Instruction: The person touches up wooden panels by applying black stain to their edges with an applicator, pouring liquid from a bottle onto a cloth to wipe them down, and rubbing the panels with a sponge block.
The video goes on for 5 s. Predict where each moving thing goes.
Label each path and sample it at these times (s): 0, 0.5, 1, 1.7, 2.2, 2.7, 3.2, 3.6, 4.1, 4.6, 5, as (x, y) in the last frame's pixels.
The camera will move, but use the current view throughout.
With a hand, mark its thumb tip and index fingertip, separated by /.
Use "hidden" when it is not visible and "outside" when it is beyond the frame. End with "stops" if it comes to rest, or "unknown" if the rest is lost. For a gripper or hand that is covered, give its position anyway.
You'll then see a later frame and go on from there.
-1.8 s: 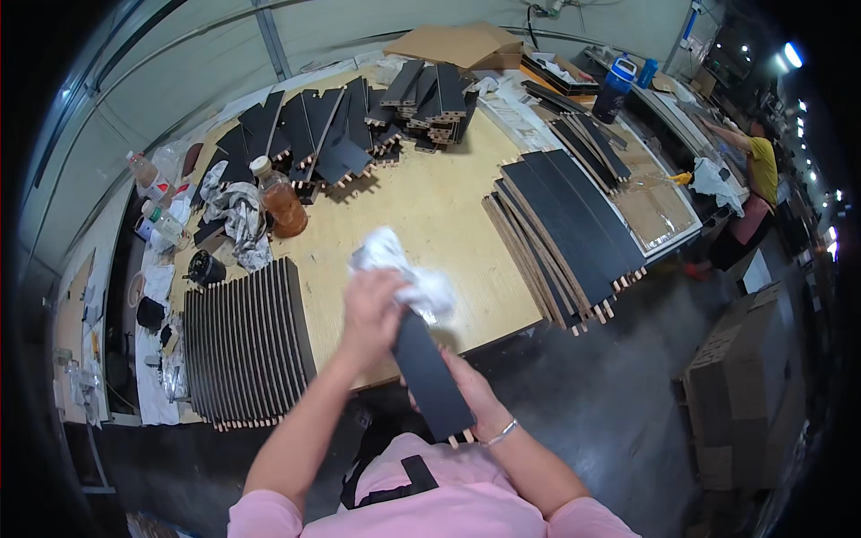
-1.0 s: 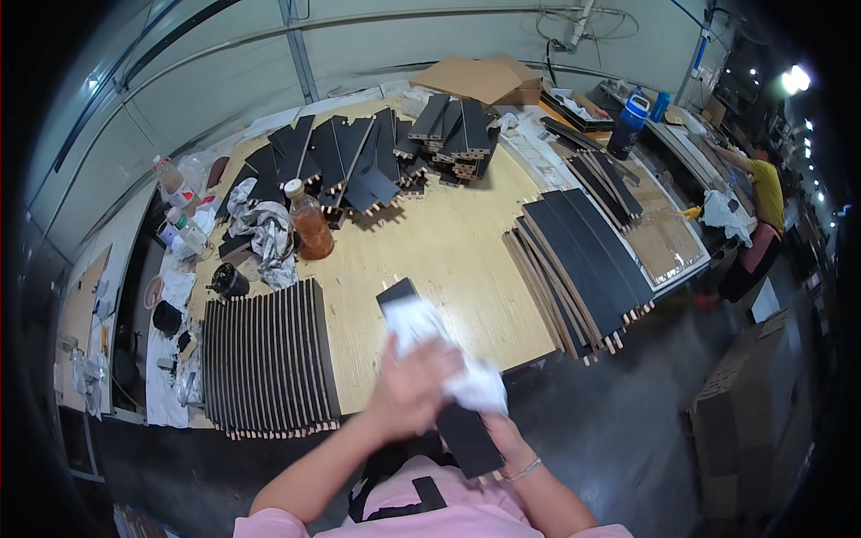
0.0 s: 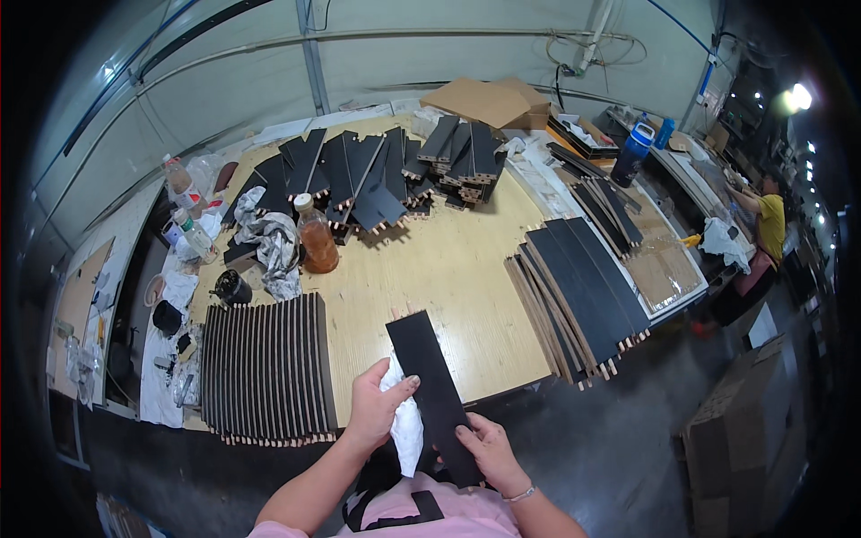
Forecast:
black wooden panel with dowels: (433, 397) (415, 340) (323, 268) stops
white cloth: (405, 420) (357, 385) (344, 366) (330, 337) (310, 336) (292, 364) (303, 338) (334, 349) (344, 353) (325, 341) (300, 349)
bottle of amber liquid: (316, 237) (316, 237) (316, 237) (316, 237) (316, 237) (316, 237) (336, 260) (390, 331) (405, 327) (380, 300) (325, 232)
left hand: (415, 379)/(415, 366) (330, 361)/(350, 353) (318, 364)/(319, 349) (307, 325)/(306, 316) (316, 360)/(302, 310) (275, 364)/(282, 350) (289, 328)/(293, 315) (326, 333)/(332, 307) (330, 332)/(344, 315) (308, 329)/(321, 309) (280, 337)/(300, 329)
right hand: (455, 432)/(445, 427) (441, 361)/(448, 351) (349, 335)/(359, 335) (376, 306)/(381, 291) (309, 316)/(315, 318) (301, 253)/(325, 218) (314, 277)/(322, 236) (389, 346)/(375, 307) (412, 330)/(391, 305) (377, 307)/(362, 279) (304, 249)/(317, 211)

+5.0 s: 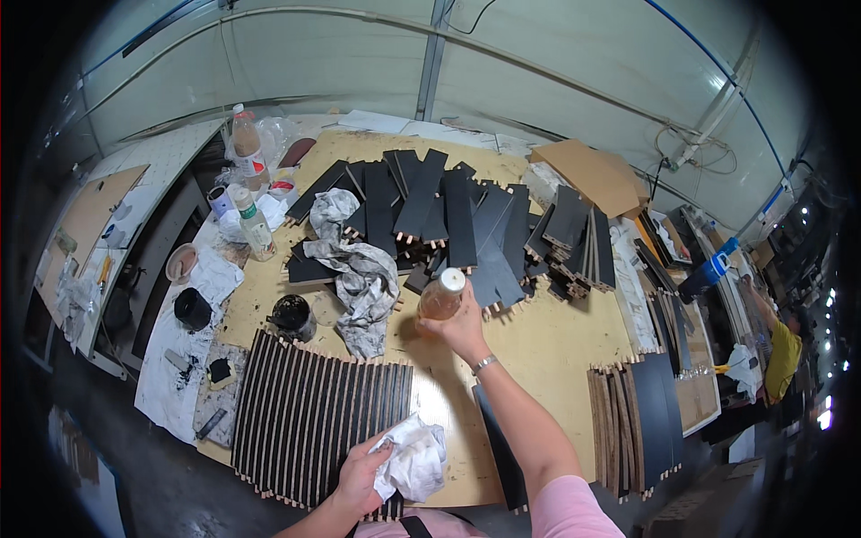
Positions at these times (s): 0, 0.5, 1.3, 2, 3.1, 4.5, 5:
black wooden panel with dowels: (499, 447) (499, 435) (499, 450) (514, 454) (523, 477) (541, 476) (555, 519)
white cloth: (412, 459) (445, 447) (443, 397) (471, 400) (550, 518) (530, 507) (470, 440)
left hand: (392, 444)/(407, 428) (443, 438)/(448, 408) (491, 410)/(498, 405) (507, 418)/(522, 401) (543, 523)/(565, 517) (528, 489)/(550, 483) (518, 518)/(519, 496)
right hand: (421, 323)/(447, 280) (496, 476)/(524, 448) (502, 497)/(526, 487) (524, 500)/(522, 487) (545, 508)/(531, 510) (568, 508)/(551, 504) (633, 495)/(574, 514)

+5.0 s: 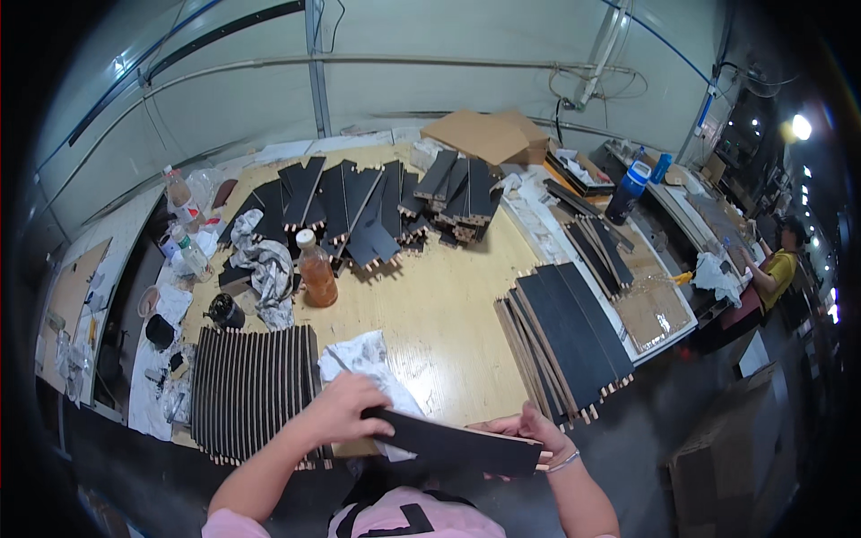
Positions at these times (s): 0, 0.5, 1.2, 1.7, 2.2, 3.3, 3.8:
black wooden panel with dowels: (455, 445) (359, 387) (256, 408) (278, 414) (295, 399) (326, 431) (327, 431)
black stain applicator: hidden hidden hidden (214, 307) (211, 333) (252, 378) (256, 383)
left hand: (387, 434)/(384, 410) (342, 450)/(340, 446) (197, 319)/(199, 315) (208, 309)/(210, 309) (198, 345)/(202, 339) (245, 388)/(240, 366) (248, 392)/(245, 373)
right hand: (521, 402)/(467, 435) (356, 417)/(348, 409) (254, 428)/(259, 412) (271, 445)/(284, 425) (292, 422)/(304, 399) (322, 464)/(343, 435) (325, 473)/(341, 444)

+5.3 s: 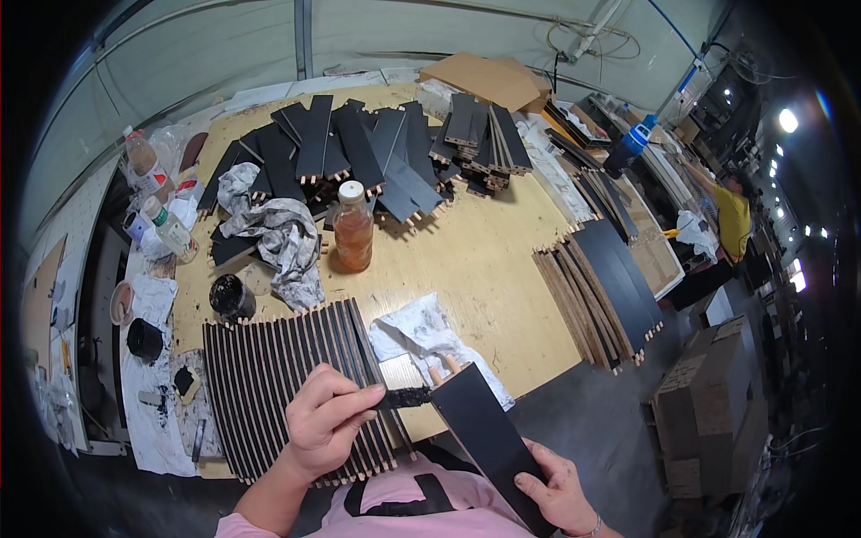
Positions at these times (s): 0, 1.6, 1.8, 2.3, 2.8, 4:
black wooden panel with dowels: (495, 444) (495, 448) (495, 455) (517, 506) outside outside
black stain applicator: (401, 398) (413, 422) (411, 420) (432, 496) outside outside
left hand: (378, 414)/(380, 390) (387, 431)/(397, 413) (386, 428)/(394, 409) (409, 495)/(423, 485) outside outside
right hand: (510, 481)/(513, 444) (511, 483)/(509, 450) (510, 487)/(512, 454) (526, 536)/(536, 505) outside/(567, 535) outside

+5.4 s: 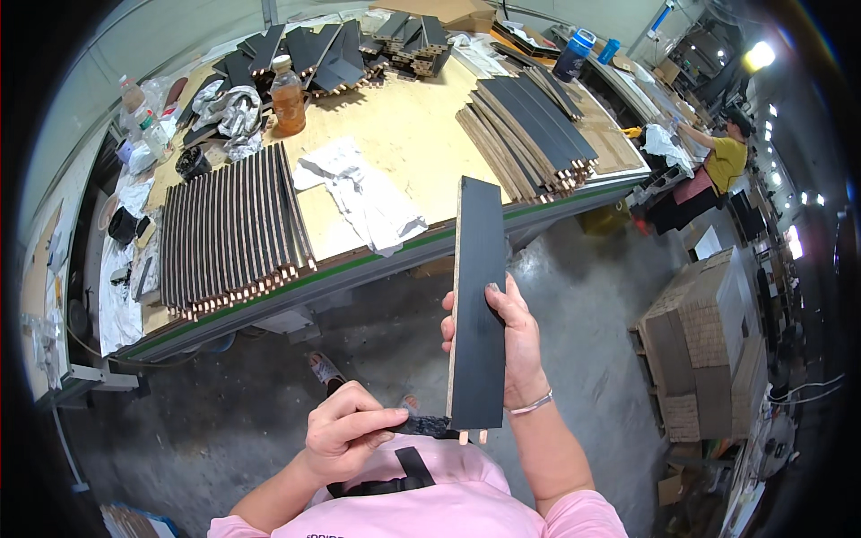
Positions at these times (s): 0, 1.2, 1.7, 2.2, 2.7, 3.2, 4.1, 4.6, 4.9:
black wooden panel with dowels: (479, 303) hidden (463, 311) (460, 307) (459, 292) (435, 255) (334, 199) (387, 143) (424, 123)
black stain applicator: (421, 426) (419, 437) (419, 444) (417, 438) (376, 432) (365, 391) (177, 152) hidden hidden
left hand: (392, 432)/(401, 413) (393, 442)/(407, 425) (394, 446)/(405, 428) (391, 446)/(404, 428) (352, 434)/(365, 412) (338, 393)/(351, 378) (170, 163)/(170, 155) (306, 152)/(311, 130) (349, 158)/(358, 139)

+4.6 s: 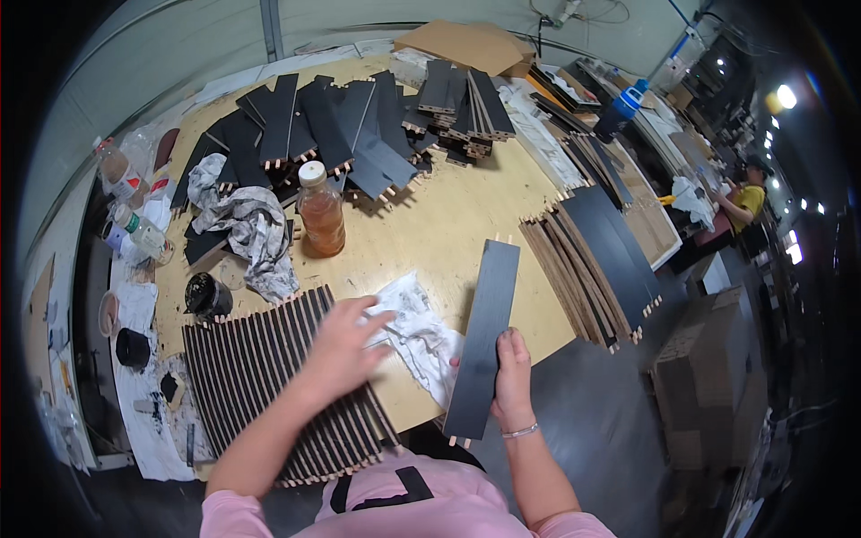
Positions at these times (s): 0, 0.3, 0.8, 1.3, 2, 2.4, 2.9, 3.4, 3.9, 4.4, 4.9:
black wooden panel with dowels: (483, 339) (525, 307) (523, 303) (559, 263) (632, 241) stops
white cloth: (417, 334) (423, 343) (403, 390) (377, 415) (327, 398) (286, 435) (359, 307) (432, 376) (425, 344) (447, 400) (378, 338)
black wooden panel with dowels: (369, 397) (369, 397) (369, 397) (369, 397) (369, 397) (363, 360) (420, 390) (453, 341) (465, 342) (510, 288) (522, 289)
left hand: (381, 346)/(381, 315) (425, 332)/(433, 307) (430, 393)/(440, 380) (387, 422)/(386, 409) (316, 427)/(313, 410) (260, 471)/(251, 455) (394, 347)/(407, 319) (465, 411)/(486, 377) (443, 381)/(476, 365) (465, 444)/(502, 439) (405, 383)/(416, 358)
right hand: (499, 334)/(490, 343) (537, 300)/(523, 306) (527, 304)/(527, 295) (553, 296)/(570, 267) (498, 305)/(493, 294) (379, 371)/(376, 376) (441, 374)/(407, 390) (484, 358)/(450, 361) (492, 357)/(460, 371) (531, 308)/(485, 323) (559, 319)/(486, 331)

